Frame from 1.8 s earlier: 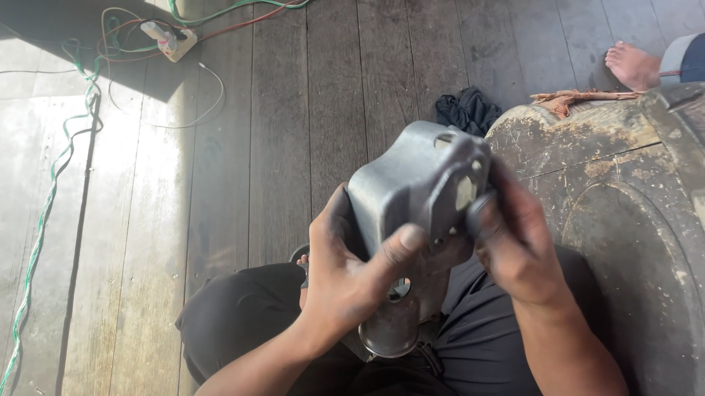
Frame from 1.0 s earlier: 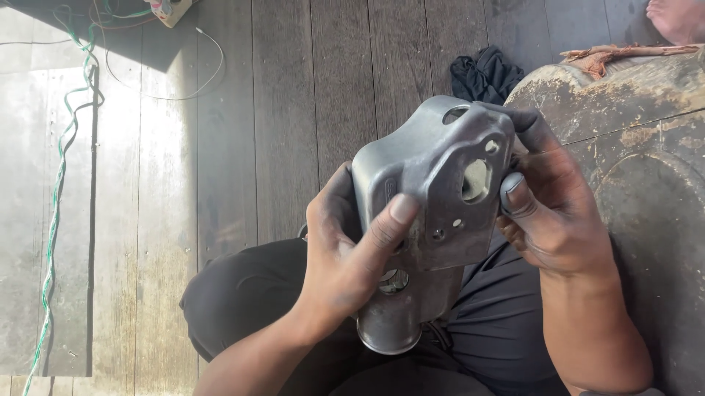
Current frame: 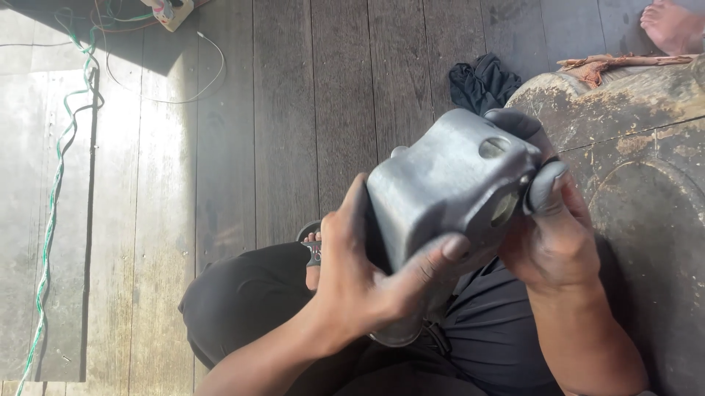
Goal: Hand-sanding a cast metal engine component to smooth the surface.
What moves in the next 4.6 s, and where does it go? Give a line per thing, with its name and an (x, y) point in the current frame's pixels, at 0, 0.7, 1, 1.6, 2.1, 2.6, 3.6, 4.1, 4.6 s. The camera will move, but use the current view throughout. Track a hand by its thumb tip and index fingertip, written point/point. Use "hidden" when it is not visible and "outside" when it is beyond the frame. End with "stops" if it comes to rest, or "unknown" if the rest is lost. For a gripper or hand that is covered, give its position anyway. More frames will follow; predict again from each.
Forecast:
cast metal engine housing: (446, 209) (453, 203) (454, 208) (449, 199) (465, 210) (462, 216) (432, 198) (445, 201) (455, 213)
small dark sandpaper piece: (529, 196) (537, 186) (545, 190) (525, 182) (538, 190) (538, 192) (503, 179) (529, 169) (566, 160)
left hand: (451, 247)/(417, 175) (468, 248)/(423, 175) (456, 244)/(426, 182) (458, 232)/(427, 172) (467, 237)/(441, 189) (439, 226)/(427, 185) (417, 202)/(403, 166) (436, 222)/(417, 169) (452, 234)/(428, 185)
right hand: (552, 170)/(500, 112) (557, 165)/(500, 113) (543, 206)/(506, 113) (551, 158)/(494, 105) (554, 176)/(508, 108) (549, 187)/(514, 105) (486, 192)/(517, 186) (523, 185)/(534, 176) (552, 173)/(567, 166)

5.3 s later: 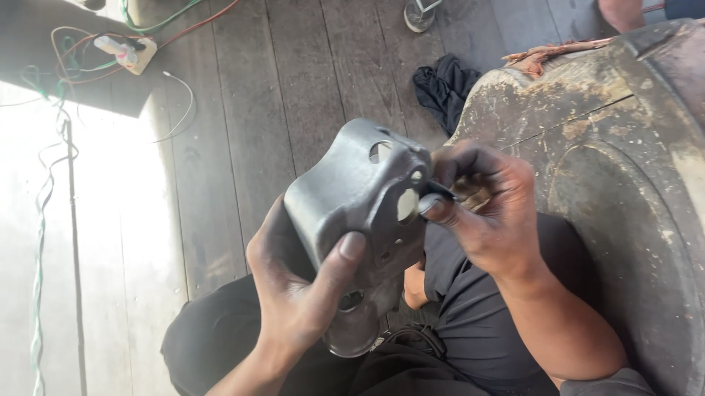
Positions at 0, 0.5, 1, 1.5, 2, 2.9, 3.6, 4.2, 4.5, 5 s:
cast metal engine housing: (358, 220) (348, 220) (309, 219) (339, 212) (339, 188) (340, 187) (355, 190) (355, 199) (340, 193) (357, 208)
small dark sandpaper piece: (435, 191) (417, 207) (429, 185) (443, 172) (427, 171) (395, 181) (408, 196) (400, 169) (373, 194) (452, 143)
left hand: (354, 245)/(339, 197) (327, 238)/(322, 191) (259, 203)/(289, 182) (281, 187)/(320, 177) (342, 198)/(331, 170) (374, 203)/(330, 163) (369, 196)/(348, 163) (370, 211)/(353, 184) (349, 199)/(336, 177) (369, 228)/(351, 175)
right hand: (419, 217)/(441, 195) (407, 217)/(430, 207) (412, 196)/(435, 177) (438, 204)/(447, 154) (416, 182)/(441, 164) (407, 194)/(400, 177) (418, 202)/(440, 185) (406, 187)/(395, 168) (382, 218)/(370, 205) (456, 157)/(495, 95)

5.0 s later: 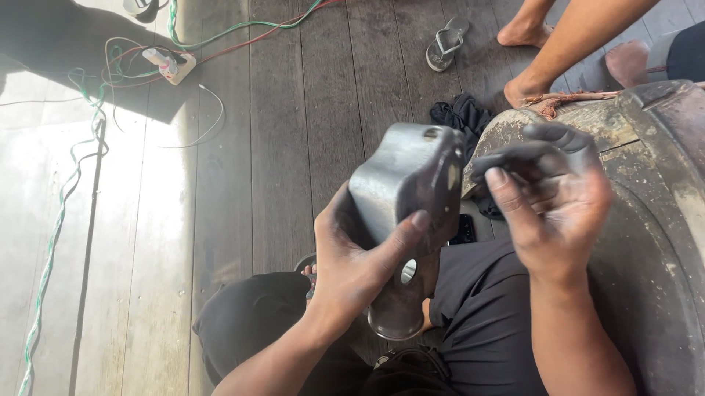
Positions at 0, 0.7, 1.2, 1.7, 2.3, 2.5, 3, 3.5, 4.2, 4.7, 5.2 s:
cast metal engine housing: (408, 209) (420, 204) (416, 204) (406, 208) (401, 212) (417, 224) (412, 203) (414, 231) (391, 278) (391, 282) (388, 276)
small dark sandpaper piece: (490, 165) (491, 163) (472, 191) (458, 196) (538, 163) (569, 151) (472, 179) (489, 187) (451, 214) (444, 234) (438, 233)
left hand: (421, 226)/(403, 182) (439, 250)/(397, 236) (431, 255)/(392, 235) (423, 252)/(381, 236) (417, 254)/(386, 230) (427, 262)/(402, 223) (429, 247)/(390, 228) (433, 250)/(417, 221) (378, 213)/(401, 224) (380, 218)/(402, 226) (376, 210)/(405, 219)
right hand: (493, 178)/(532, 129) (489, 168)/(497, 166) (483, 193)/(467, 199) (464, 208)/(451, 208) (454, 205)/(456, 209) (545, 146)/(560, 137) (477, 175)/(480, 174) (498, 176)/(505, 181) (455, 215)/(462, 214) (462, 247)/(452, 251) (460, 250)/(444, 249)

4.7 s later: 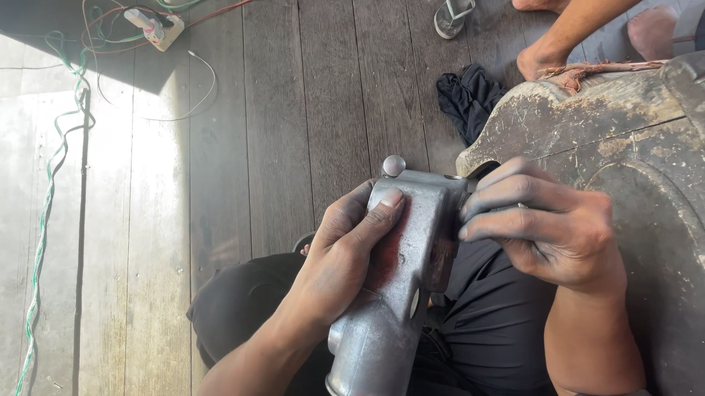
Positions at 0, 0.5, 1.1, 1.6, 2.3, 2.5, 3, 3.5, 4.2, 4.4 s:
cast metal engine housing: (402, 270) (399, 263) (400, 243) (404, 241) (402, 240) (399, 239) (389, 237) (375, 230) (395, 209) (387, 204)
small dark sandpaper piece: (460, 218) (455, 217) (496, 168) (446, 164) (443, 161) (442, 159) (452, 141) (411, 185) (437, 180) (432, 193)
left hand: (391, 200)/(414, 209) (387, 192)/(417, 202) (376, 182)/(401, 188) (372, 183)/(401, 182) (375, 184)/(399, 184) (382, 187)/(409, 176) (369, 197)/(392, 186) (318, 190)/(350, 167) (365, 197)/(400, 169) (354, 194)/(391, 165)
right hand: (480, 233)/(470, 237) (477, 236)/(461, 235) (497, 176)/(504, 166) (450, 183)/(452, 160) (449, 182)/(452, 158) (451, 183)/(455, 167) (459, 169)/(459, 147) (420, 225)/(417, 201) (441, 204)/(440, 189) (438, 210)/(441, 204)

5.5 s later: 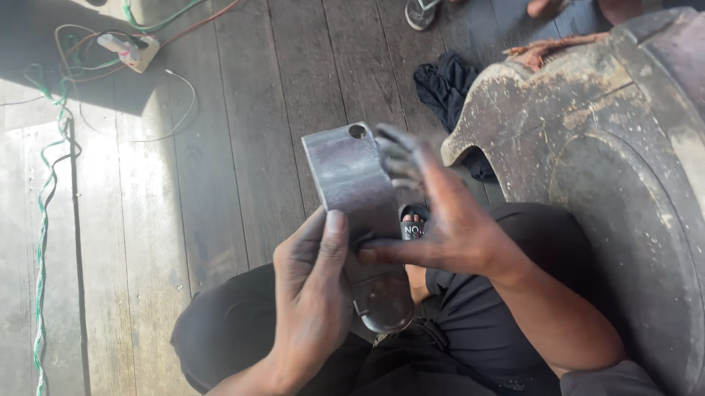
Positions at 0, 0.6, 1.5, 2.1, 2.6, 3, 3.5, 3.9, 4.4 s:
cast metal engine housing: (361, 220) (366, 230) (389, 235) (375, 239) (374, 242) (392, 268) (405, 295) (411, 291) (374, 281)
small dark sandpaper piece: (366, 244) (369, 233) (414, 198) (404, 222) (392, 237) (408, 226) (418, 253) (416, 239) (373, 222)
left hand: (340, 223)/(373, 199) (321, 236)/(296, 170) (387, 232)/(361, 191) (362, 229)/(350, 197) (351, 222)/(354, 201) (365, 233)/(373, 228) (381, 264)/(405, 243) (389, 256)/(408, 234) (355, 242)/(394, 228)
right hand: (367, 266)/(380, 125) (375, 237)/(353, 175) (413, 220)/(390, 206) (401, 235)/(410, 237) (385, 253)/(405, 204) (388, 237)/(415, 204) (417, 275)/(436, 267) (424, 261)/(417, 254) (412, 274)/(373, 244)

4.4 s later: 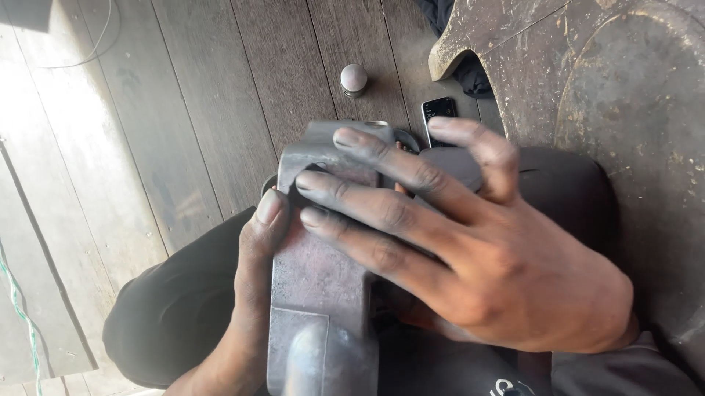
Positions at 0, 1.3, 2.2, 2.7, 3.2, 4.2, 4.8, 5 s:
cast metal engine housing: (322, 262) (347, 253) (349, 236) (322, 204) (337, 209) (349, 247) (352, 218) (386, 187)
small dark sandpaper piece: (308, 185) (344, 232) hidden hidden hidden (309, 258) (391, 90) (422, 80)
left hand: (283, 218)/(352, 184) (301, 207)/(348, 212) (288, 179)/(355, 163) (245, 160)/(289, 128) (255, 160)/(320, 132) (305, 193)/(356, 188) (364, 263)/(330, 164) (399, 234)/(342, 162)
right hand: (372, 250)/(306, 221) (369, 268)/(369, 274) (451, 336)/(422, 345) unknown

